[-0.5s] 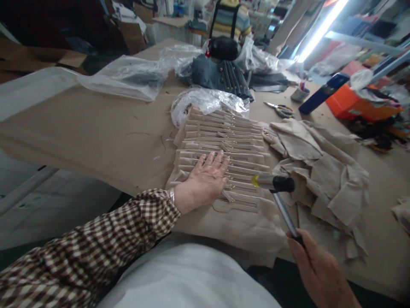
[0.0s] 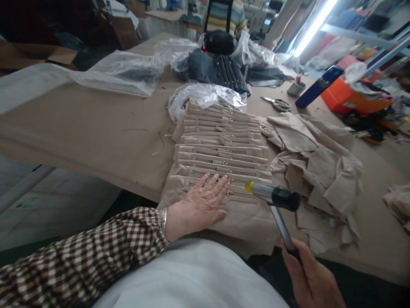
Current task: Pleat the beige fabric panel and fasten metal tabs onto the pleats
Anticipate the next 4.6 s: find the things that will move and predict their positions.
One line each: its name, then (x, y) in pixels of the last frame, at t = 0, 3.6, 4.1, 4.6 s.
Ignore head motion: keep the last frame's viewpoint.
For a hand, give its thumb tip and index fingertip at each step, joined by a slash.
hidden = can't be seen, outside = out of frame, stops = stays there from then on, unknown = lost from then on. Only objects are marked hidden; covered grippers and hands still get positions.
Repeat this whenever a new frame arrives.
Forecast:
yellow-tipped mallet: (281, 222) (274, 168) stops
stack of beige fabric panels: (221, 169) hidden hidden outside

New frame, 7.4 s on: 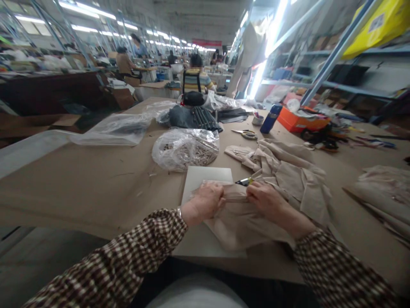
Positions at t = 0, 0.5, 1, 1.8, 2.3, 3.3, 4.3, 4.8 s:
beige zippered fabric panel: (238, 218) (234, 187) (246, 237) (213, 221) (215, 222) (214, 225) (206, 187) (206, 187)
beige zippered fabric panel: hidden hidden hidden (305, 188) (297, 183) (283, 167) (185, 264) (209, 236)
left hand: (226, 198)/(223, 196) (228, 178)/(226, 177) (205, 200)/(209, 209) (208, 212)/(212, 202) (207, 212)/(212, 202) (207, 211)/(214, 203) (194, 232)/(178, 243) (201, 195)/(194, 197)
right hand: (249, 193)/(249, 197) (254, 161)/(251, 165) (249, 199)/(253, 206) (319, 188)/(318, 188) (313, 163)/(300, 163) (293, 173)/(288, 174) (257, 239)/(252, 236) (228, 197)/(232, 203)

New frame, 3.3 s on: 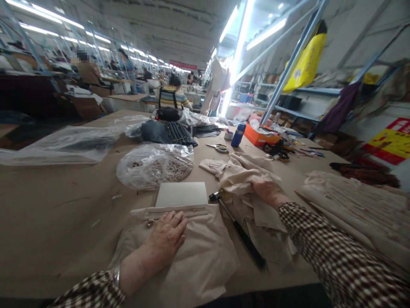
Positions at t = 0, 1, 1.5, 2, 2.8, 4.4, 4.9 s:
beige zippered fabric panel: (186, 248) (174, 208) stops
beige zippered fabric panel: (245, 180) (130, 307) (177, 263) (181, 255) (189, 247) (151, 248) (151, 248)
beige zippered fabric panel: hidden hidden hidden hidden (273, 235) (258, 223) (276, 247)
left hand: (179, 234)/(187, 223) (156, 263)/(136, 282) (172, 217)/(165, 219) (173, 212)/(164, 216) (182, 229)/(189, 223) (250, 225)/(267, 233) (260, 252)/(264, 252)
right hand: (256, 183)/(252, 184) (223, 255)/(219, 253) (201, 213)/(206, 219) (199, 208)/(207, 210) (278, 204)/(277, 208) unknown

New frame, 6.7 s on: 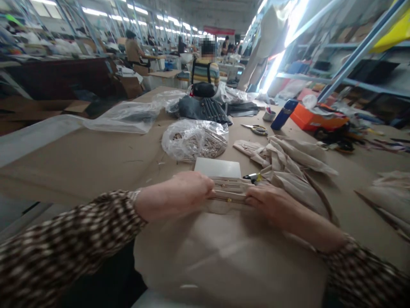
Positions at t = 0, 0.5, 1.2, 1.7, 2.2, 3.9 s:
beige zippered fabric panel: (227, 248) (217, 228) (222, 219) (225, 215) (211, 178) (211, 178)
beige zippered fabric panel: hidden hidden (303, 196) (377, 184) (270, 192) (244, 251)

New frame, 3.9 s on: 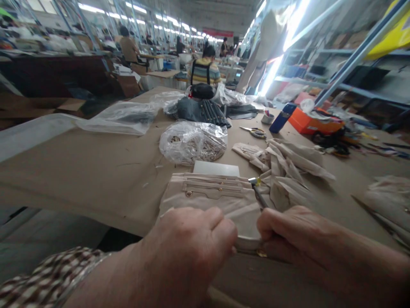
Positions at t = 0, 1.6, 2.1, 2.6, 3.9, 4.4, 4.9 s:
beige zippered fabric panel: (247, 269) (224, 226) (220, 184) stops
beige zippered fabric panel: hidden (351, 205) (404, 201) (314, 222) outside (212, 250) (216, 240)
left hand: (227, 243)/(222, 252) (207, 206)/(218, 203) (251, 220)/(260, 203) (289, 182)/(288, 191) (238, 247)/(218, 272) (206, 198)/(198, 201) (209, 200)/(212, 197)
right hand: (263, 237)/(271, 244) (380, 200)/(353, 197) outside (398, 186)/(389, 184) (301, 271)/(286, 251) unknown

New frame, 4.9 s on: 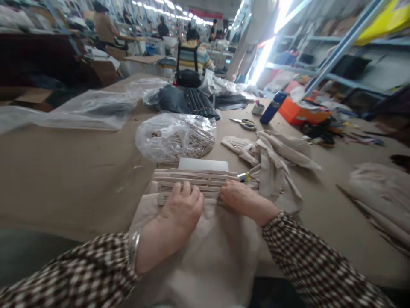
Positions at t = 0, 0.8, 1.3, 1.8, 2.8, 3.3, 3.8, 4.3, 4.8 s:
beige zippered fabric panel: (205, 244) (204, 225) (196, 270) stops
beige zippered fabric panel: hidden (276, 175) (312, 151) outside (268, 268) (235, 256) hidden (200, 235) (207, 233)
left hand: (195, 203)/(199, 198) (203, 201)/(208, 193) (281, 201)/(293, 200) (212, 254)/(185, 286) (175, 218)/(170, 234) unknown
right hand: (224, 197)/(224, 202) (273, 178)/(268, 181) (369, 137)/(363, 142) (300, 303)/(275, 259) (321, 243)/(355, 174) (302, 213)/(278, 184) unknown

